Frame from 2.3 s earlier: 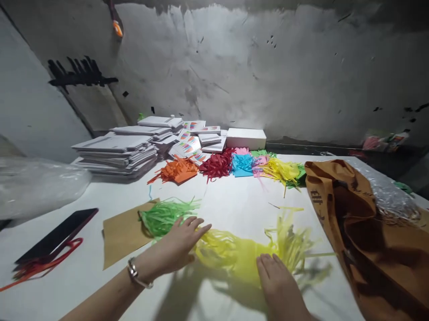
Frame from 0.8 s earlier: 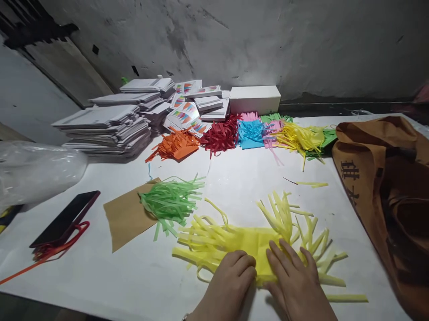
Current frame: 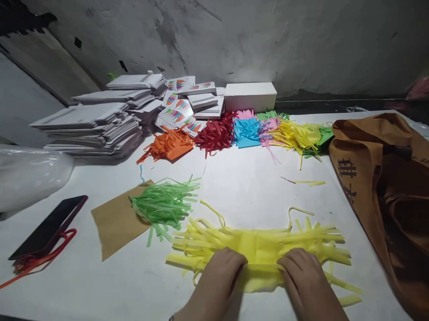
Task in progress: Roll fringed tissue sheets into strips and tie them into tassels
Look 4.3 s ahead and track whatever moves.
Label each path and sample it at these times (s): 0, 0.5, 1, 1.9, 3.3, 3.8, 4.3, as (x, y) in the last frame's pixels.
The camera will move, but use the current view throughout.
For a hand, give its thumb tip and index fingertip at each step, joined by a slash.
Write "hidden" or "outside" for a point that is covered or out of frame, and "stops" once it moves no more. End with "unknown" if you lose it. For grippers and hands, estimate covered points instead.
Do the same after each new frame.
yellow fringed tissue sheet: (261, 254) (264, 241) (264, 246) (254, 249) (249, 248) (249, 248) (252, 246)
left hand: (239, 265)/(246, 270) (242, 236)/(240, 242) (243, 236)/(241, 243) (238, 259)/(242, 264) (239, 254)/(241, 259) (240, 255)/(240, 256) (233, 244)/(236, 251)
right hand: (287, 265)/(278, 267) (291, 241)/(290, 244) (352, 248)/(349, 231) (273, 252)/(268, 261) (261, 253)/(260, 263) (260, 247)/(260, 259) (273, 243)/(270, 251)

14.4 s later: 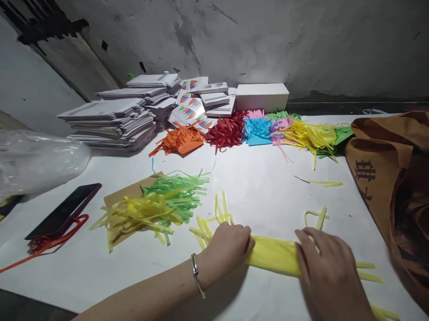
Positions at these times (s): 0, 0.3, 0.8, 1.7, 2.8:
yellow fringed tissue sheet: (273, 254) (264, 250) (264, 270) (258, 268) (258, 271)
left hand: (249, 239)/(244, 248) (228, 229)/(242, 227) (251, 275)/(249, 281) (247, 261)/(249, 266) (252, 264)/(252, 273)
right hand: (300, 251)/(290, 240) (282, 273)/(266, 258) (288, 282)/(272, 277) (270, 270)/(264, 278) (268, 268)/(264, 282)

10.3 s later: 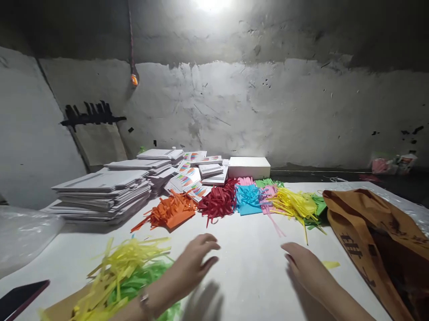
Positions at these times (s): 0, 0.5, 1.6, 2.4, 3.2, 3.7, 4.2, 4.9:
stack of pink fringed tissue: (268, 197) (266, 197) (276, 223) (281, 224) (287, 222) (265, 204) (278, 181) (286, 203)
pink fringed tissue sheet: hidden hidden hidden hidden hidden (338, 237) (357, 282) outside
left hand: (215, 256)/(221, 252) (249, 237)/(251, 236) (269, 238)/(273, 236) (281, 246)/(284, 250) (291, 237)/(290, 240) (251, 184)/(250, 187) (287, 187)/(284, 182) outside
right hand: (292, 254)/(282, 250) (265, 216)/(267, 211) (287, 240)/(289, 248) (292, 245)/(295, 255) (307, 231)/(303, 235) (342, 214)/(338, 220) (333, 252)/(334, 259) outside

